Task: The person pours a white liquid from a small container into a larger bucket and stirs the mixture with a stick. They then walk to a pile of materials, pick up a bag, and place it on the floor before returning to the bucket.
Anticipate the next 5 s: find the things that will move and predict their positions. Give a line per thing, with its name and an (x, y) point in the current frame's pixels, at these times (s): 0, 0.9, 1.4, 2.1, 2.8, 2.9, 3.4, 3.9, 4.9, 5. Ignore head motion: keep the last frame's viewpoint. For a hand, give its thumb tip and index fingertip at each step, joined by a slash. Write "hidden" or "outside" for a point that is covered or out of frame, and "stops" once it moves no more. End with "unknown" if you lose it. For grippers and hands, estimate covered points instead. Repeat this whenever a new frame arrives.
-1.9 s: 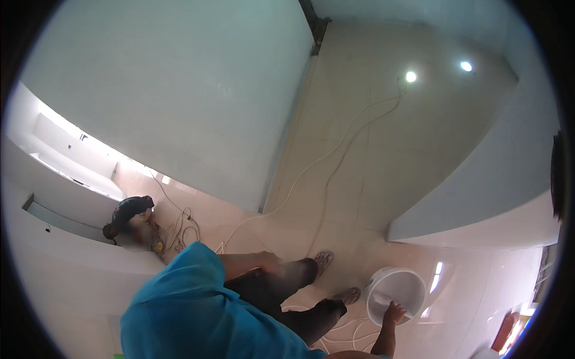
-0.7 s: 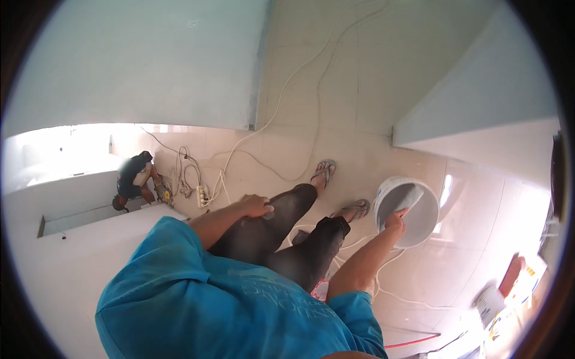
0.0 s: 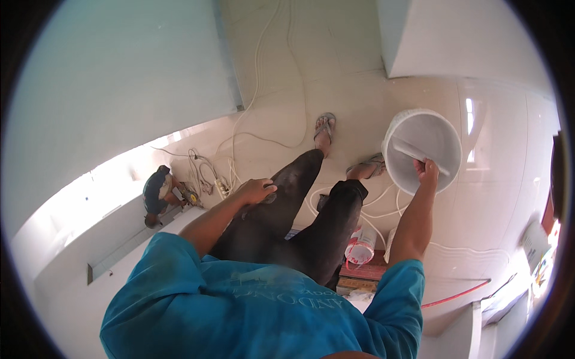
wide white plastering blade: (420, 157) (421, 169) (422, 141) (414, 139) (414, 139) (414, 139) (420, 151) (421, 153) (410, 142) (414, 142)
left hand: (276, 188)/(270, 181) (286, 143)/(284, 141) (284, 101)/(283, 101) (312, 120)/(310, 114) (300, 106)/(298, 103) (300, 103)/(298, 103) (309, 115)/(303, 115) (298, 116)/(301, 118) (300, 111)/(297, 114) (298, 109)/(295, 112)
right hand: (427, 158)/(426, 156) (413, 168)/(414, 165) (423, 141)/(422, 141) (417, 134)/(414, 132) (413, 135)/(412, 134) (409, 133)/(409, 134) (406, 153)/(411, 152) (415, 153)/(418, 155) (412, 140)/(411, 140) (415, 142)/(414, 140)

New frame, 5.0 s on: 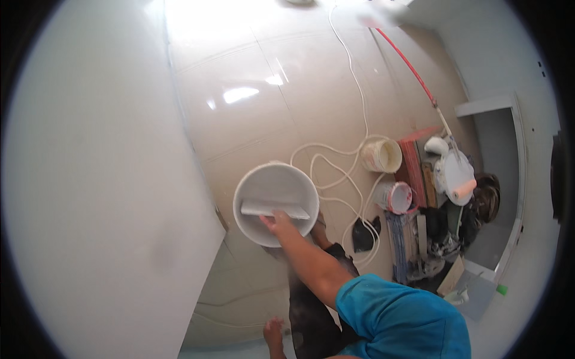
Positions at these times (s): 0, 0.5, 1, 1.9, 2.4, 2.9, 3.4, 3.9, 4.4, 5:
wide white plastering blade: (274, 209) (271, 219) (273, 202) (285, 205) (271, 204) (279, 219) (276, 216) (268, 198) (280, 210) (278, 209)
right hand: (273, 210)/(272, 208) (272, 215)/(271, 214) (272, 208)/(271, 210) (288, 210)/(284, 202) (275, 206)/(277, 205) (280, 219)/(277, 219) (275, 216)/(276, 215) (270, 213)/(270, 209) (291, 216)/(285, 210) (275, 212)/(276, 210)

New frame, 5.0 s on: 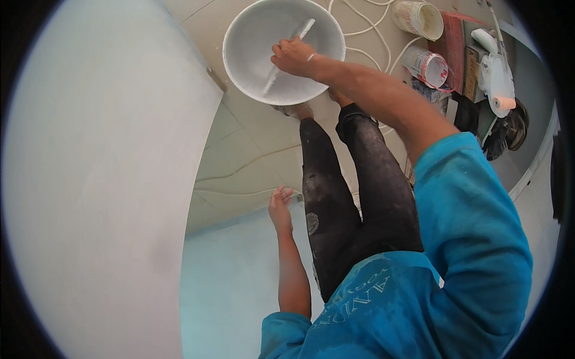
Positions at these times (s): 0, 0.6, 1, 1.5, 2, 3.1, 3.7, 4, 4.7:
wide white plastering blade: (288, 56) (293, 52) (285, 71) (292, 58) (284, 57) (293, 46) (292, 68) (298, 66) (261, 44)
left hand: (276, 192)/(283, 187) (277, 190)/(281, 185) (276, 186)/(281, 181) (271, 190)/(277, 185) (274, 189)/(280, 183) (262, 183)/(264, 176) (269, 191)/(273, 187) (279, 186)/(282, 183) unknown
right hand: (285, 60)/(285, 57) (285, 58)/(292, 56) (282, 77)/(276, 78) (286, 59)/(291, 57) (286, 81)/(283, 70) (291, 61)/(295, 53) (285, 74)/(292, 70) (305, 84)/(309, 84) (444, 167)/(443, 167)

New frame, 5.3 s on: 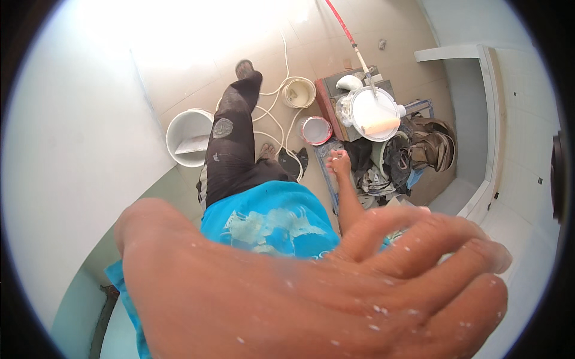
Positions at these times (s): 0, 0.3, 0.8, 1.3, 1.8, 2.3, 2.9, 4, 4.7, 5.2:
left hand: outside/(450, 271) (204, 23)/(203, 13) outside outside outside outside outside outside outside outside
right hand: (332, 153)/(334, 155) (314, 115)/(315, 117) (287, 7)/(291, 10) outside outside outside outside outside outside outside

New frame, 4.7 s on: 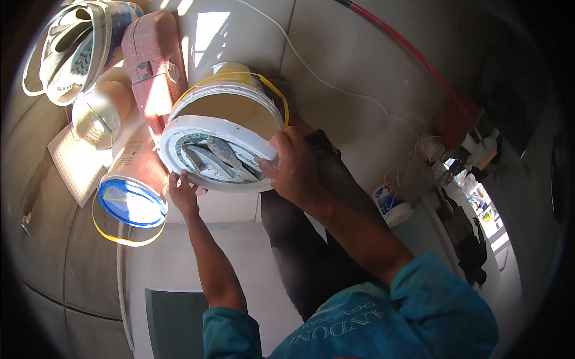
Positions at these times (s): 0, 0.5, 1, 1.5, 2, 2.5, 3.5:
white bucket lid with green label: (217, 155) (223, 148) (221, 143) (219, 150) stops
blue bucket lid: (131, 203) (131, 203) (131, 203) (131, 203) (136, 190) (136, 192) (135, 200)
left hand: (185, 172)/(184, 171) (184, 166)/(183, 163) (189, 167)/(178, 162) (140, 227)/(134, 224) (146, 209)/(148, 208) (166, 206)/(172, 207) (189, 229)/(190, 224)
right hand: (263, 162)/(274, 146) (269, 150)/(276, 134) (274, 124)/(282, 114) (195, 177)/(195, 166) (153, 176)/(152, 168) (156, 177)/(157, 170) (262, 219)/(261, 215)

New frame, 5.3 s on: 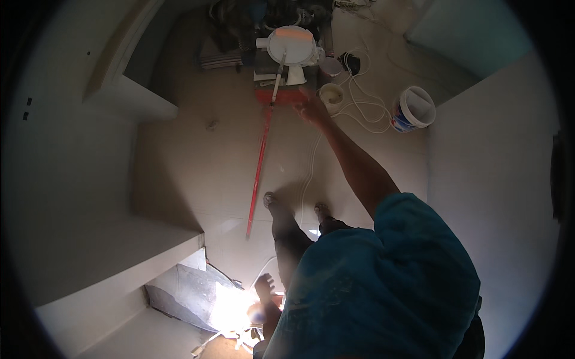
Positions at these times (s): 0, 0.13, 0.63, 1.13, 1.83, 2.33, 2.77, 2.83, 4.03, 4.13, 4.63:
left hand: (263, 276)/(266, 273) (258, 273)/(262, 272) (188, 209)/(190, 209) (194, 207)/(195, 204) (154, 153)/(156, 154) (150, 113)/(153, 117) (162, 44)/(162, 49) (165, 42)/(165, 47) (204, 16)/(201, 19) (208, 16)/(203, 22) (207, 21)/(204, 26)
right hand: (298, 111)/(299, 92) (311, 134)/(314, 123) (331, 186)/(330, 179) (263, 126)/(264, 117) (263, 57)/(269, 51) (240, 92)/(242, 99) (228, 64)/(231, 69) (230, 67)/(233, 69) (218, 11)/(225, 7) (219, 11)/(226, 6) (243, 6)/(247, 4)

